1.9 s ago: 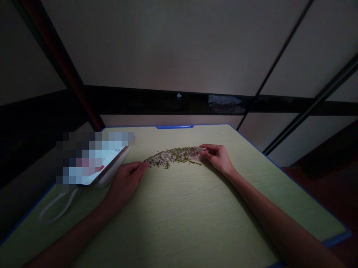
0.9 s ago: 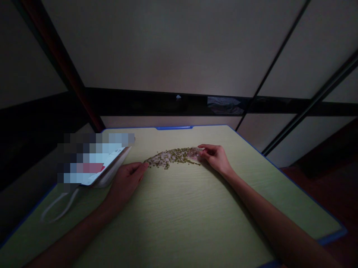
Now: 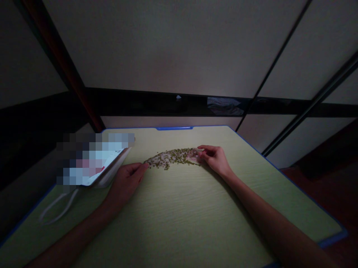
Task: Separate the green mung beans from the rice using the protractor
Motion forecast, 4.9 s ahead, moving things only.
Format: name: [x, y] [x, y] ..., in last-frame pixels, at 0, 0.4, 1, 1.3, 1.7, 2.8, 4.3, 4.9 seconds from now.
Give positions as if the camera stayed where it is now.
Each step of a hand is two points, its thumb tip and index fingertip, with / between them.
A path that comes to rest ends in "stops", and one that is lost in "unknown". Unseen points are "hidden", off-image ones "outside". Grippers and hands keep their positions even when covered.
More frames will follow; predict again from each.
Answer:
clear plastic protractor: [196, 156] [196, 155] [195, 155] [194, 154] [194, 155] [192, 158] [190, 161] [191, 161]
small heap of green mung beans: [192, 163] [192, 163] [192, 163] [192, 163] [192, 163] [188, 165] [187, 169] [187, 170]
right hand: [199, 153]/[196, 151] [198, 152]/[196, 149] [197, 152]/[195, 148] [197, 151]/[195, 148] [197, 153]/[194, 150] [196, 155]/[192, 152] stops

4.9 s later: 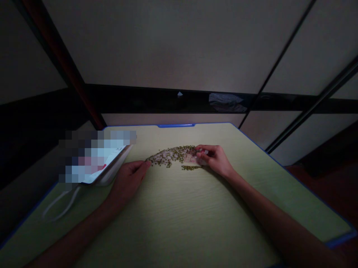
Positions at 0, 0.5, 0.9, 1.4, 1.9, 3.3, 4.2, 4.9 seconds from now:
clear plastic protractor: [193, 159] [191, 159] [190, 159] [192, 159] [191, 159] [189, 160] [187, 167] [201, 157]
small heap of green mung beans: [190, 167] [190, 167] [189, 168] [189, 168] [189, 168] [188, 168] [187, 176] [189, 175]
right hand: [198, 154]/[193, 151] [196, 155]/[191, 151] [194, 156]/[189, 152] [196, 156]/[191, 151] [197, 154]/[193, 151] [194, 155]/[188, 151] [191, 163]/[185, 159] [205, 157]/[205, 156]

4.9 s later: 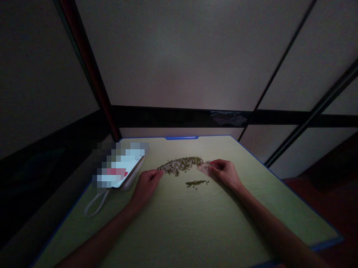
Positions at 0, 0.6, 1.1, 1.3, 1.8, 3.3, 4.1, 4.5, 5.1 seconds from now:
clear plastic protractor: [205, 167] [196, 178] [191, 182] [189, 180] [197, 168] [191, 167] [190, 169] [188, 170] [187, 170]
small heap of green mung beans: [195, 183] [194, 186] [191, 190] stops
right hand: [209, 167]/[208, 166] [201, 176]/[203, 178] [195, 179]/[195, 177] [194, 175]/[193, 173] [200, 165]/[199, 163] [196, 165]/[193, 163] [193, 166]/[191, 163] [192, 166]/[189, 165] [190, 167]/[187, 165]

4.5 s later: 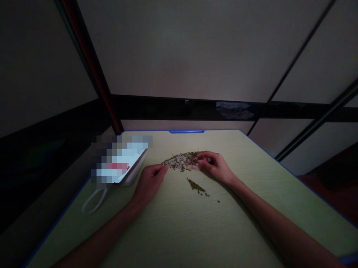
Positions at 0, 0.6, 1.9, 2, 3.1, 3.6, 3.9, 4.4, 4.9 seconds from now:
clear plastic protractor: [195, 165] [193, 164] [190, 166] [190, 167] [186, 170] [185, 173] [185, 167] [182, 165] [182, 163]
left hand: [168, 166]/[160, 179] [167, 166]/[159, 179] [167, 166]/[159, 180] [168, 166]/[160, 179] [168, 166]/[160, 179] [165, 165]/[158, 179] [157, 161]/[150, 174] [150, 158]/[144, 175] [153, 160]/[145, 175]
right hand: [199, 161]/[196, 159] [197, 161]/[194, 160] [195, 164]/[191, 161] [195, 164]/[191, 161] [190, 166]/[186, 164] [190, 170]/[185, 167] [191, 165]/[187, 162] [188, 163]/[184, 162] [186, 163]/[183, 161]

